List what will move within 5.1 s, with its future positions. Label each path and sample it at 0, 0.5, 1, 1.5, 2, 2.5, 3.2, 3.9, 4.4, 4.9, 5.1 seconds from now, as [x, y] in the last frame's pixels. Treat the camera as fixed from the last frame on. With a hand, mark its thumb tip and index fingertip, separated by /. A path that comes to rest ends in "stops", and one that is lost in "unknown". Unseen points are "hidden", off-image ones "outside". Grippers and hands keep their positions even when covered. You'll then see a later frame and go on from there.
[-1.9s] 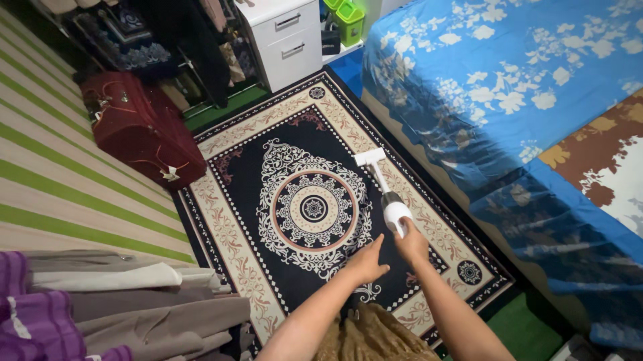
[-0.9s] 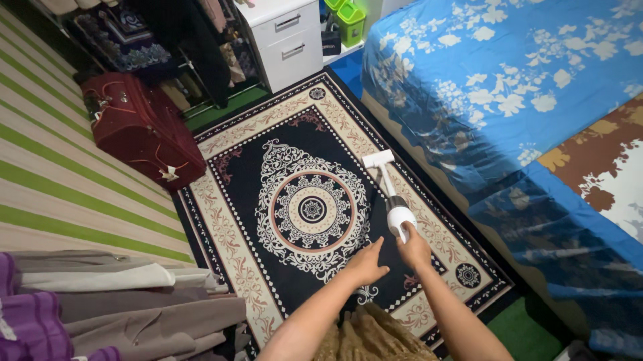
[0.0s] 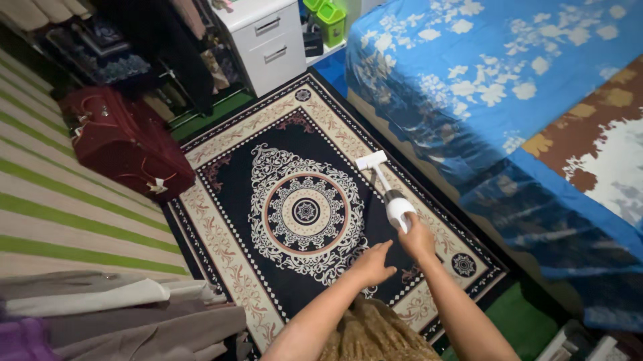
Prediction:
white handheld stick vacuum cleaner: [394, 198] [404, 239] [402, 250] [404, 271] [423, 290] [432, 277] [417, 297] [413, 295] [396, 274] [395, 300] [386, 284]
left hand: [393, 271]/[388, 239] [390, 288]/[386, 257] [392, 324]/[390, 289] [398, 332]/[396, 293] [415, 357]/[413, 310] [420, 357]/[421, 314] [427, 352]/[430, 306] [427, 347]/[420, 297] [415, 339]/[407, 297] [430, 346]/[423, 299] [415, 330]/[406, 290]
right hand: [401, 227]/[408, 212] [409, 276]/[417, 259] [400, 286]/[412, 271] [402, 310]/[415, 292] [425, 335]/[439, 316] [431, 321]/[444, 302] outside/[436, 329] outside/[442, 323] [422, 329]/[421, 297] outside/[428, 324] [423, 344]/[416, 311]

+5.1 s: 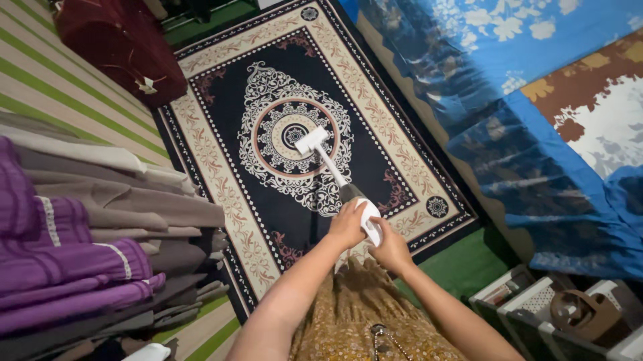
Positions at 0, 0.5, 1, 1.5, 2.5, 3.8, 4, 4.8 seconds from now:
white handheld stick vacuum cleaner: [351, 194] [343, 180] [326, 177] [323, 185] [306, 193] [265, 179] [259, 177] [245, 190]
left hand: [369, 238]/[368, 203] [354, 233]/[352, 195] [341, 225]/[340, 194] [341, 225]/[337, 189] [335, 225]/[334, 187] [295, 219]/[290, 187] [289, 216]/[283, 184] [271, 218]/[273, 191]
right hand: [373, 247]/[373, 219] [365, 227]/[365, 199] [353, 223]/[351, 197] [359, 227]/[351, 197] [347, 231]/[338, 203] [300, 214]/[295, 190] [294, 214]/[288, 188] [278, 223]/[269, 201]

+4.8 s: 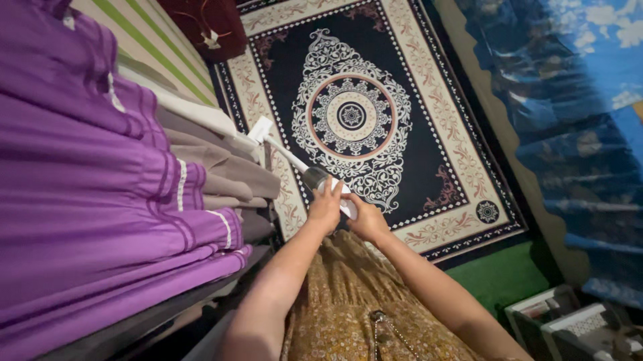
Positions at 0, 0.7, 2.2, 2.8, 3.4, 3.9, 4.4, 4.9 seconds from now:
white handheld stick vacuum cleaner: [315, 178] [369, 178] [457, 268] [444, 235] [460, 256] [466, 253] [471, 257] [489, 270]
left hand: [335, 210]/[341, 182] [382, 216]/[398, 195] [457, 306]/[472, 273] [438, 270]/[454, 243] [449, 290]/[470, 265] [451, 303]/[470, 271] [449, 306]/[469, 277] [458, 315]/[480, 283]
right hand: [349, 221]/[342, 197] [390, 235]/[396, 208] [476, 332]/[484, 303] [450, 293]/[464, 270] [460, 313]/[475, 292] [467, 310]/[483, 287] [460, 308]/[479, 291] [485, 325]/[502, 304]

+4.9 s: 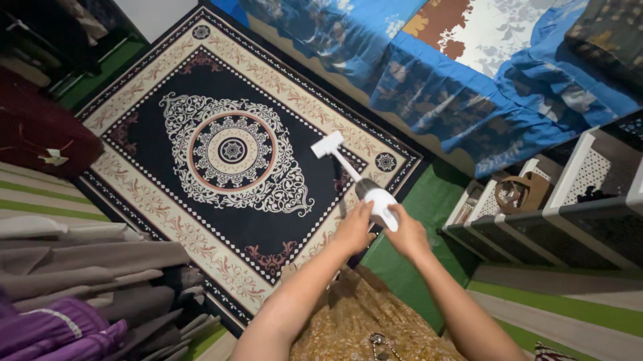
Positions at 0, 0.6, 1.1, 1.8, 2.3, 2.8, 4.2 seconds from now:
white handheld stick vacuum cleaner: [367, 189] [367, 170] [372, 195] [374, 183] [367, 175] [378, 194] [382, 179]
left hand: [373, 238]/[369, 203] [372, 237]/[369, 203] [374, 241]/[373, 206] [372, 241]/[372, 206] [374, 238]/[374, 201] [377, 239]/[380, 204] [378, 249]/[379, 211]
right hand: [388, 230]/[390, 206] [384, 208]/[389, 186] [388, 242]/[394, 218] [391, 223]/[399, 201] [377, 213]/[384, 195] [390, 239]/[398, 215] [392, 219]/[400, 200]

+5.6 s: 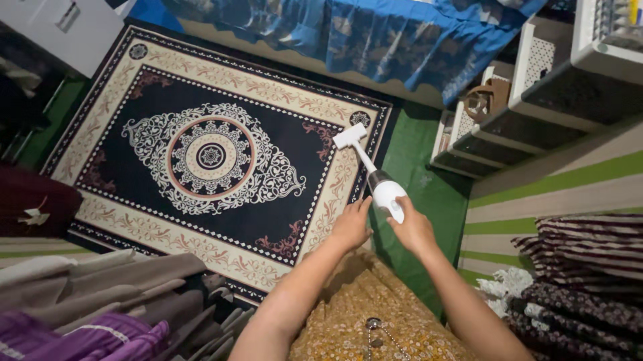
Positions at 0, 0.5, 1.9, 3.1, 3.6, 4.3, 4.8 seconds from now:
white handheld stick vacuum cleaner: [379, 180] [373, 162] [409, 174] [400, 156] [402, 181] [392, 169] [379, 171]
left hand: [371, 233]/[367, 196] [366, 234]/[362, 198] [396, 216]/[389, 179] [393, 216]/[391, 180] [393, 221]/[388, 186] [392, 226]/[385, 190] [385, 220]/[372, 183]
right hand: [388, 219]/[398, 198] [375, 198]/[383, 181] [412, 210]/[422, 191] [398, 194]/[408, 175] [417, 229]/[420, 200] [406, 212]/[409, 185] [395, 212]/[394, 187]

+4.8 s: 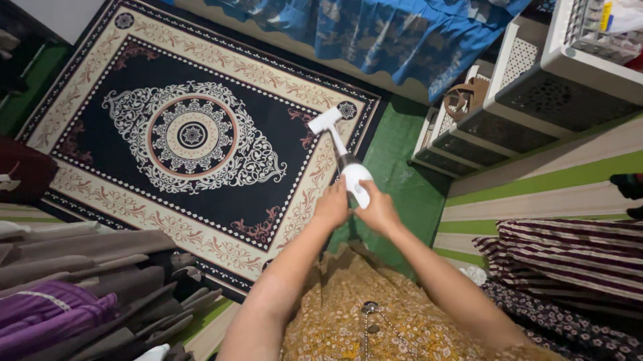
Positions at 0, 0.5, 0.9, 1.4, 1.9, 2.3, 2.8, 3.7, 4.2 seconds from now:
white handheld stick vacuum cleaner: [349, 164] [358, 170] [350, 169] [346, 176] [340, 167] [335, 175] [324, 171] [305, 166] [300, 170]
left hand: [353, 214]/[342, 176] [355, 220]/[345, 178] [356, 222]/[347, 181] [352, 220]/[342, 180] [353, 218]/[341, 182] [355, 220]/[344, 177] [345, 215]/[336, 181] [327, 194]/[323, 165] [321, 195]/[319, 172]
right hand: [361, 207]/[362, 182] [383, 214]/[385, 186] [374, 213]/[376, 188] [372, 218]/[374, 190] [364, 206]/[364, 181] [363, 216]/[362, 188] [345, 213]/[348, 187] [331, 201]/[329, 175] [331, 210]/[325, 182]

